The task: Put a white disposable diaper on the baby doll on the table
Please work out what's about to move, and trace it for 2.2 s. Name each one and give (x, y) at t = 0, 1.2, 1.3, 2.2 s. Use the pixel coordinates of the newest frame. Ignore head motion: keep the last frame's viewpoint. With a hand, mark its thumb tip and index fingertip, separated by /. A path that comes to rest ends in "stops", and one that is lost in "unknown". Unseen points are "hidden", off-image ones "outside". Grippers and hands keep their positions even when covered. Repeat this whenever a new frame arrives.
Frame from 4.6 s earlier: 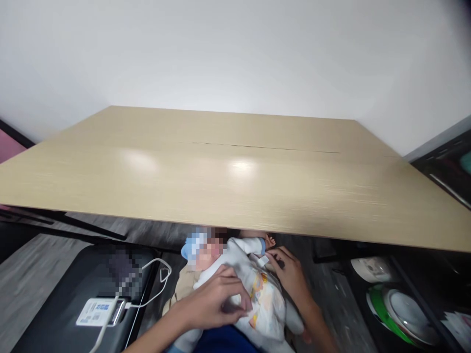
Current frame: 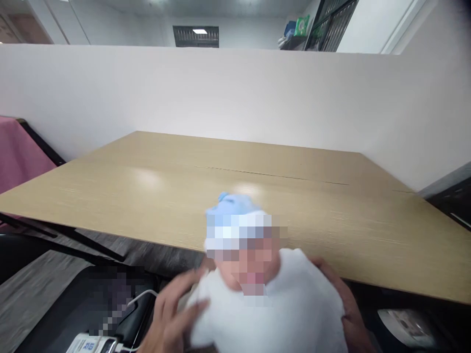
baby doll in white outfit: (266, 319) (264, 234) (263, 227) (252, 182)
left hand: (209, 345)/(212, 300) (225, 216)/(219, 207) (226, 208)/(218, 201) (228, 166)/(220, 160)
right hand: (302, 293)/(296, 270) (299, 225)/(302, 221) (295, 216)/(296, 212) (276, 172)/(279, 167)

